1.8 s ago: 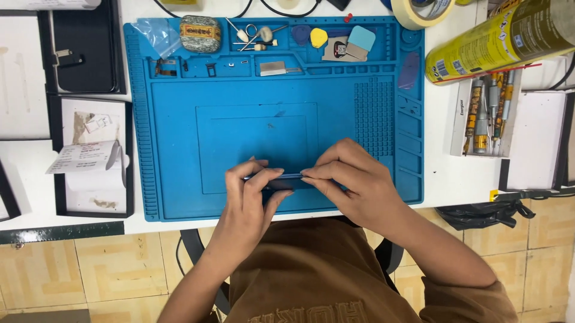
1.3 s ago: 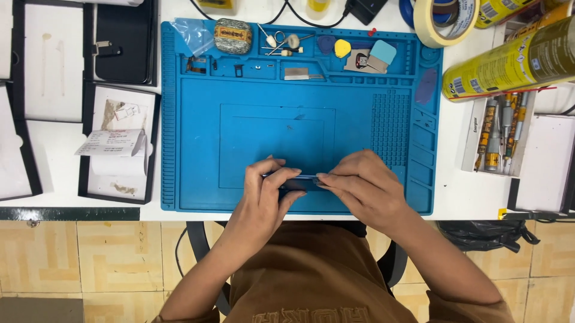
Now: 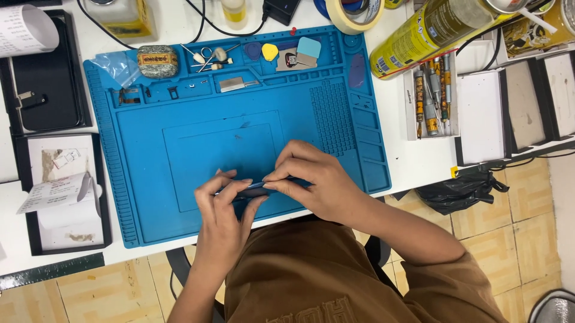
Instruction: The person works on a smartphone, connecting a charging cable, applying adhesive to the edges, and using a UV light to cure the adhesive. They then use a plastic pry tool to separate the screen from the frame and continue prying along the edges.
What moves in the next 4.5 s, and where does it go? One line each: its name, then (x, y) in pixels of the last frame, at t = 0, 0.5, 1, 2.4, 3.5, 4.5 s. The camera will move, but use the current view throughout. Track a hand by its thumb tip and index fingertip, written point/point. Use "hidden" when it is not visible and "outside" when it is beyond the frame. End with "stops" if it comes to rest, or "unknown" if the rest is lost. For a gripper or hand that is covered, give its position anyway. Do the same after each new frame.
blue smartphone: (258, 189) (261, 190) (273, 189) (273, 199) (265, 182) (249, 191)
metal razor blade: (259, 187) (266, 189) (278, 193) (279, 204) (265, 184) (259, 190)
purple plastic pry tool: (357, 70) (357, 70) (357, 70) hidden (336, 158) (288, 134)
left hand: (262, 199)/(247, 182) (267, 202)/(248, 181) (270, 201)/(258, 189) (274, 208)/(267, 199) (265, 183)/(261, 180) (255, 196)/(227, 174)
right hand: (268, 186)/(266, 182) (276, 198)/(268, 180) (364, 101)/(355, 69) (363, 77)/(354, 56) (328, 155)/(331, 157) (271, 190)/(259, 189)

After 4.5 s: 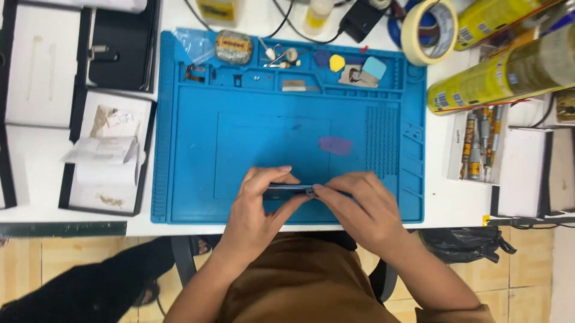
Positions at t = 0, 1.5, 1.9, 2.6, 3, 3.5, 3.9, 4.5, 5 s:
blue smartphone: (301, 190) (324, 198) (321, 193) (319, 187) (319, 182) stops
metal razor blade: (311, 191) (324, 201) (324, 198) (321, 189) (320, 186) stops
purple plastic pry tool: (335, 144) (335, 144) (335, 144) (338, 145) (369, 200) (339, 199) (335, 197) stops
left hand: (302, 196)/(288, 168) (322, 208)/(319, 182) (316, 199)/(320, 188) (316, 189)/(315, 183) (315, 185)/(313, 179) (315, 184)/(312, 176) (314, 184)/(311, 176) (311, 183)/(310, 178) (309, 184)/(309, 178)
right hand: (320, 194)/(314, 190) (348, 191)/(346, 174) (348, 153)/(354, 127) (342, 150)/(341, 144) (365, 193)/(370, 186) (338, 200)/(338, 189) (336, 199)/(337, 188) (334, 198)/(333, 187) (334, 195)/(330, 184)

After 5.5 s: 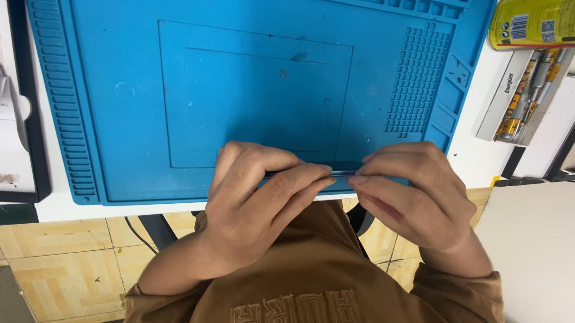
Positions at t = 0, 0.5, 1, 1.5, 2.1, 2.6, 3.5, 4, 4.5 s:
blue smartphone: (335, 170) (332, 170) (336, 169) (346, 183) (340, 215) (331, 189) (339, 193) (333, 202) (318, 179)
metal razor blade: (336, 177) (331, 173) (333, 172) (348, 192) (336, 205) (331, 176) (337, 179) (337, 189) (322, 171)
purple plastic pry tool: (352, 178) (350, 171) (364, 172) (394, 106) (363, 91) stops
small needle-tip bottle of yellow liquid: outside outside outside outside outside outside (381, 196) outside hidden
left hand: (327, 177)/(324, 167) (322, 174)/(320, 165) (324, 171)/(320, 165) (328, 190)/(343, 175) (321, 214)/(335, 182) (312, 185)/(307, 142) (319, 191)/(311, 141) (315, 202)/(311, 149) (302, 183)/(291, 121)
right hand: (353, 186)/(358, 179) (352, 179)/(349, 171) (368, 182)/(368, 175) (403, 117)/(422, 94) outside unknown

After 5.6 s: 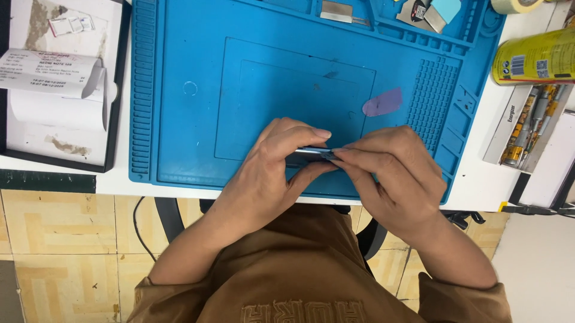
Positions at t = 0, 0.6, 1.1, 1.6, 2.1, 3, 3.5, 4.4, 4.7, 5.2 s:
blue smartphone: (316, 155) (321, 157) (371, 176) (367, 171) (362, 152) (344, 146) (341, 151) stops
metal razor blade: (329, 155) (333, 158) (361, 176) (356, 172) (353, 155) (348, 156) (344, 159) (344, 157) (342, 150) (341, 152)
purple plastic pry tool: (382, 102) (382, 102) (382, 104) (381, 103) (388, 107) (365, 195) (362, 197) (366, 187) (367, 173) (367, 166)
left hand: (329, 167)/(326, 135) (336, 172)/(336, 124) (353, 174)/(353, 168) (350, 172)/(347, 168) (347, 162)/(343, 150) (330, 159)/(337, 154) (330, 162)/(335, 155) (332, 164)/(332, 152) (336, 159)/(330, 148) (336, 160)/(329, 149)
right hand: (336, 156)/(339, 151) (341, 162)/(344, 154) (417, 107)/(421, 84) (395, 118)/(401, 93) (401, 110)/(420, 95) (364, 189)/(369, 171) (355, 190)/(362, 173) (360, 174)/(367, 163) (358, 160)/(367, 156) (357, 157)/(363, 155)

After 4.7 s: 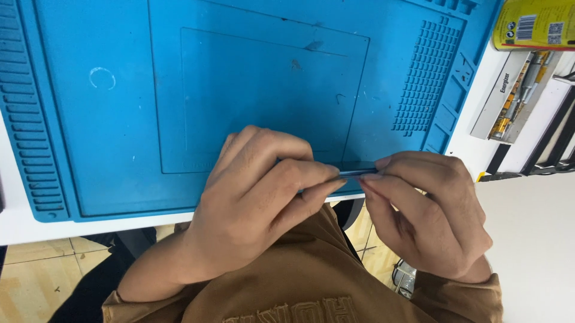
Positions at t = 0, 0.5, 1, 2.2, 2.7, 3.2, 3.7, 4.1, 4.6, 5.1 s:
blue smartphone: (345, 171) (345, 178) (348, 183) (358, 203) (356, 195) (364, 210) (370, 213) (370, 220) (327, 172) (331, 236)
metal razor blade: (345, 178) (346, 177) (345, 178) (337, 180) (337, 175) (332, 177) hidden hidden hidden hidden
purple plastic pry tool: (361, 178) (364, 180) (361, 185) hidden (384, 191) (384, 195) (394, 196) hidden hidden hidden
left hand: (337, 190)/(330, 175) (339, 193)/(330, 181) (338, 189)/(334, 182) (341, 191)/(347, 188) (340, 189)/(343, 185) (350, 207)/(354, 202) (354, 208)/(357, 204) (357, 207)/(361, 220) (344, 294)/(353, 274) (323, 280)/(319, 257)
right hand: (361, 180)/(374, 177) (364, 183)/(371, 180) (364, 194)/(371, 184) (381, 218)/(386, 212) (371, 207)/(370, 201) (379, 207)/(374, 208) (390, 210)/(389, 212) (396, 217)/(389, 225) (345, 128)/(338, 124) (351, 200)/(352, 180)

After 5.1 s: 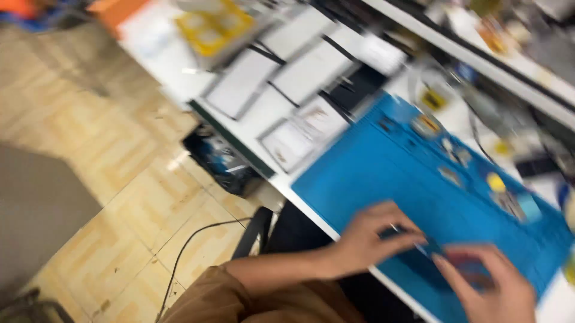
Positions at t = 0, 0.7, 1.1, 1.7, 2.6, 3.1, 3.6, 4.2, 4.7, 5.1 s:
blue smartphone: (424, 256) (469, 274) (467, 252) (450, 247) (444, 245) (440, 239) (439, 237) (439, 238) stops
purple plastic pry tool: hidden hidden (476, 256) (464, 248) (469, 247) (460, 239) (459, 237) (459, 236) (462, 240) (466, 243)
left hand: (423, 241)/(424, 237) (493, 187)/(491, 178) (460, 269)/(460, 240) (432, 245)/(447, 249) (432, 252)/(419, 251) (430, 248)/(421, 246) (426, 247)/(420, 248) (424, 245)/(419, 249) (427, 248)/(421, 247) (425, 244)/(426, 245)
right hand: (439, 261)/(444, 252) (478, 281)/(480, 276) (473, 260)/(477, 254) (464, 253)/(462, 245) (456, 248)/(455, 241) (448, 240)/(449, 235) (447, 238)/(445, 236) (449, 236)/(448, 233) (453, 242)/(451, 239) (454, 244)/(455, 241)

